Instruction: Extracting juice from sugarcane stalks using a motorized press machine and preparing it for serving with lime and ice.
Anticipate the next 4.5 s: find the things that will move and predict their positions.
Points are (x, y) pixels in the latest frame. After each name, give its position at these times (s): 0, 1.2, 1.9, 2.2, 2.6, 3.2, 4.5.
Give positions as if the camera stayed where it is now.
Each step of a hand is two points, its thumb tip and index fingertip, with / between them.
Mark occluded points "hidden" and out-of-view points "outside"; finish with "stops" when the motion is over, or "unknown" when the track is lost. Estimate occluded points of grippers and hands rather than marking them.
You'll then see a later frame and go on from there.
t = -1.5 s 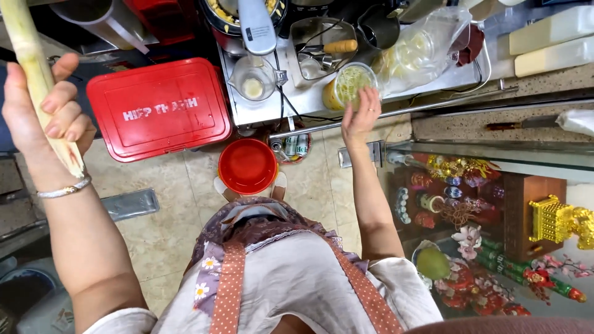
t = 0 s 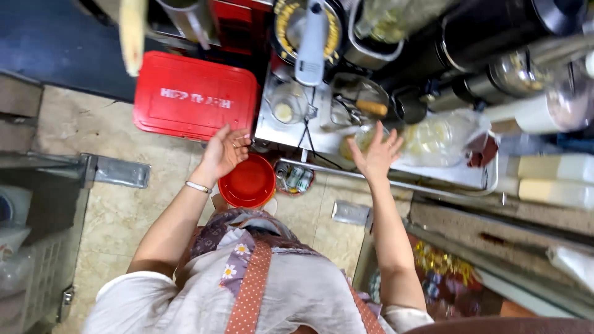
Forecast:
clear plastic cup lid: hidden (378, 166) (367, 140) (374, 148) (375, 147) (371, 147) (371, 147)
left hand: (227, 125)/(247, 131) (371, 166)/(368, 172) (354, 143)/(352, 131) (360, 146)/(366, 129) (356, 150)/(372, 125) (353, 150)/(364, 125) outside
right hand: (348, 144)/(380, 122) (367, 179)/(394, 150) (352, 154)/(384, 124) (387, 158)/(396, 152) (392, 155)/(398, 145) (393, 158)/(405, 149) outside

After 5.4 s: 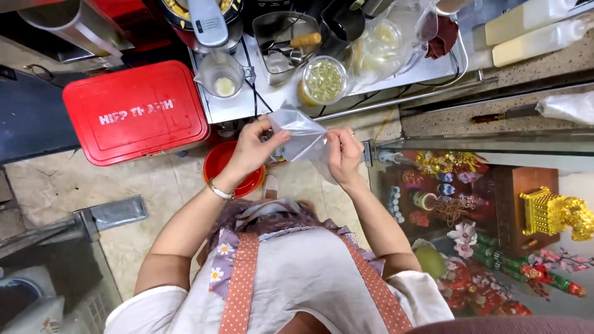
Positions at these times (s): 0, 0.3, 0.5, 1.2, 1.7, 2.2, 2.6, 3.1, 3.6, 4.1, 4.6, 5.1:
plastic cup of iced juice: (322, 82) (322, 82) (322, 82) (322, 82) (322, 82) (318, 73) (338, 66) (310, 79) (319, 79) (329, 75) (323, 68) (323, 68)
clear plastic cup lid: (325, 79) (325, 79) (325, 79) (325, 79) (325, 79) (321, 69) (355, 57) (313, 76) (320, 77) (330, 73) (324, 67) (324, 67)
clear plastic carry bag: (304, 137) (305, 143) (302, 143) (328, 126) (304, 130) (308, 130) (317, 111) (304, 93) (322, 84) (330, 76) (337, 58) (331, 56)
left hand: (287, 135)/(287, 130) (316, 150)/(312, 149) (313, 138)/(311, 132) (301, 132)/(292, 127) (275, 144)/(279, 132) (282, 135)/(283, 118) (319, 105)/(307, 78) (293, 112)/(287, 76) (306, 104)/(292, 66) (320, 86)/(305, 48) (308, 70)/(305, 35) outside
right hand: (328, 135)/(328, 135) (329, 151)/(329, 145) (354, 139)/(358, 128) (363, 105)/(364, 111) (334, 97)/(350, 63) (315, 93)/(330, 36) (345, 89)/(362, 10) (304, 94)/(324, 35) (347, 64)/(346, 69) (358, 51)/(353, 56) (382, 32)/(384, 18) (416, 14)/(417, 2)

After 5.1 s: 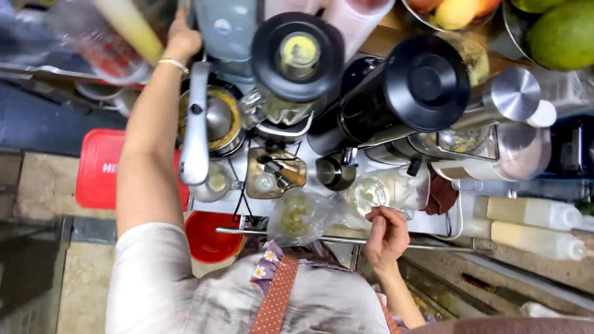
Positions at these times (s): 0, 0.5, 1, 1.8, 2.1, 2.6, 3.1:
wrapped drinking straw: hidden hidden (128, 55) (413, 236) (366, 228) hidden hidden
wrapped drinking straw: hidden hidden (132, 53) (425, 240) (378, 232) (385, 261) (292, 242)
left hand: (195, 31)/(181, 5) (185, 29)/(190, 28) (103, 82)/(97, 61) (336, 237)/(350, 228) (335, 246)/(347, 235) (269, 228)/(253, 198) (262, 238)/(263, 218)
right hand: (380, 217)/(382, 209) (442, 196)/(446, 191) (411, 202)/(417, 195) (451, 246)/(451, 237) (378, 234)/(381, 228) (397, 260)/(405, 256) (299, 243)/(315, 234)

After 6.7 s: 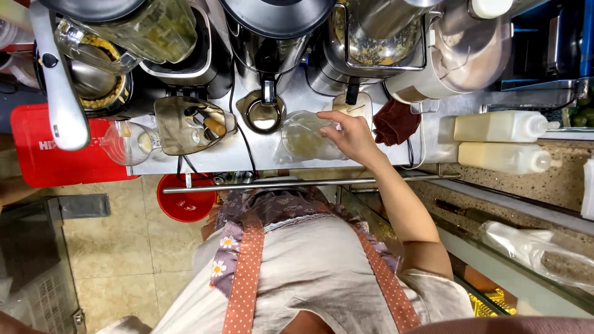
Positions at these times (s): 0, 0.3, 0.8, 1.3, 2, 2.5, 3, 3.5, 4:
bagged cup of juice: (304, 136) (305, 133) (318, 136) (311, 144) (304, 145) (312, 164) (335, 138) (327, 134) (341, 111)
right hand: (323, 130)/(320, 113) (322, 128)/(317, 110) (337, 115)/(329, 102) (312, 143)/(309, 117) (324, 133)/(319, 125) (338, 162)/(316, 150) (370, 114)/(358, 98) (392, 152)/(386, 136) (408, 132)/(390, 91)

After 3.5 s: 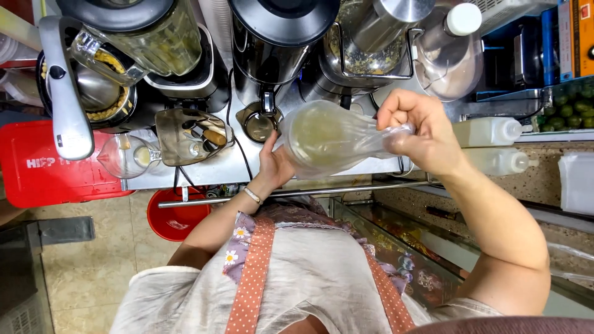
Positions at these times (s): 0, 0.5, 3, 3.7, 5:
bagged cup of juice: (323, 137) (335, 114) hidden hidden hidden
left hand: (273, 131)/(306, 131) (283, 112)/(316, 111) unknown
right hand: (386, 147)/(380, 132) (400, 125)/(382, 90) (299, 149)/(292, 137) (256, 196)/(253, 182) (54, 239)/(62, 223)

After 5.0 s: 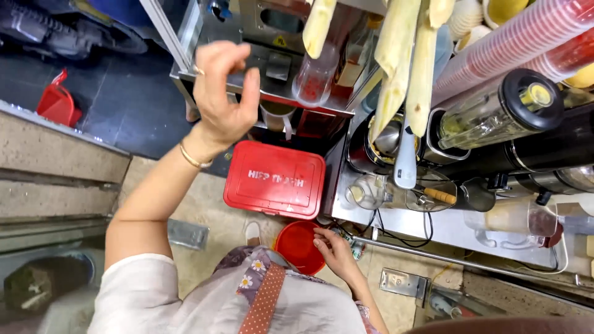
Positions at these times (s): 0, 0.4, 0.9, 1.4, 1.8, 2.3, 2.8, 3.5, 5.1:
peeled sugarcane stalk: hidden hidden outside outside (242, 145) outside outside outside hidden
thin peeled sugarcane stalk: (318, 26) (318, 26) (318, 26) (318, 26) (318, 26) (318, 26) (318, 26) outside (383, 70)
left hand: (253, 67)/(246, 46) outside outside outside (224, 254)/(231, 206) (301, 34)/(304, 23) outside (325, 22)/outside (326, 38)/(330, 57)
right hand: (316, 241)/(316, 229) (304, 234)/(307, 223) (315, 243)/(319, 233) (325, 248)/(326, 237) (332, 259)/(329, 247) (324, 234)/(323, 223) (317, 235)/(319, 226) (310, 240)/(313, 231) (341, 261)/(341, 250)

